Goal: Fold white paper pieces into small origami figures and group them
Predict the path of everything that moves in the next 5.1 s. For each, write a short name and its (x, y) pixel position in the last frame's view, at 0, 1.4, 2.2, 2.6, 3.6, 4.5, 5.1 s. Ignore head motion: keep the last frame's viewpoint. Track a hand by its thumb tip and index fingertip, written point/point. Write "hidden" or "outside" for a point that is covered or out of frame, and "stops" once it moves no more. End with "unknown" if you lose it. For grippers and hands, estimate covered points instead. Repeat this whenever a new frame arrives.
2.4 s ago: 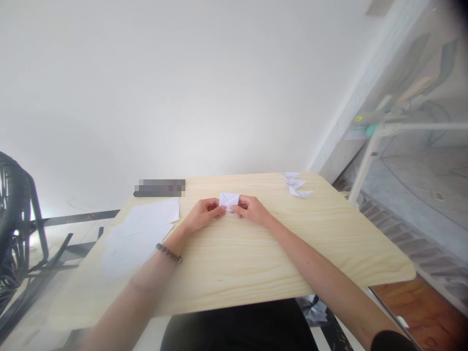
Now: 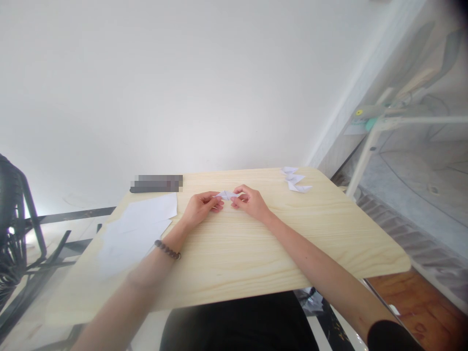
left hand: (221, 198)/(224, 196) (220, 197)/(224, 196) (223, 200)/(221, 200) (223, 200)/(220, 201) (227, 206)/(228, 204) (227, 207)/(228, 205) (228, 211)/(229, 211)
right hand: (234, 199)/(234, 196) (235, 198)/(232, 194) (236, 196)/(235, 198) (235, 196)/(235, 199) (232, 203)/(233, 203) (231, 201)/(236, 210) (234, 197)/(241, 209)

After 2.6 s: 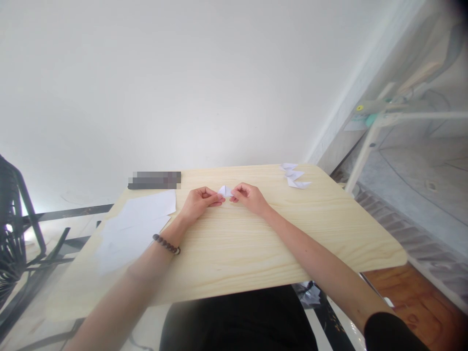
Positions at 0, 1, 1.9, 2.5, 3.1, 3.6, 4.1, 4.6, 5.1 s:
folded white origami paper: (224, 192) (223, 197) (224, 197) (226, 197) (229, 199) (232, 195) stops
left hand: (221, 196)/(219, 198) (225, 202)/(227, 201) (226, 203)/(226, 201) (226, 207)/(228, 207) (228, 208)/(228, 213) (226, 204)/(226, 213) (226, 205)/(229, 212) (227, 208)/(229, 215) (227, 208)/(228, 216)
right hand: (234, 193)/(233, 195) (230, 199)/(232, 200) (230, 197)/(235, 207) (233, 194)/(239, 206) (230, 204)/(236, 207) (232, 202)/(237, 204) (232, 202)/(235, 206) stops

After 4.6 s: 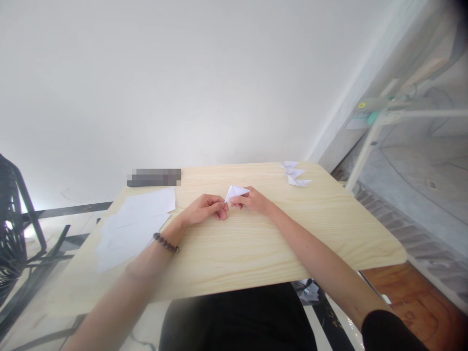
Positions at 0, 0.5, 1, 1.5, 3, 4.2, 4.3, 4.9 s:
folded white origami paper: (235, 192) (234, 193) (234, 194) (234, 194) (228, 197) (226, 195) stops
right hand: (233, 202)/(234, 207) (232, 202)/(235, 207) (231, 203)/(235, 208) (231, 203)/(235, 208) (231, 198)/(238, 210) (233, 191)/(240, 205) (233, 192)/(239, 205) (231, 197)/(236, 207)

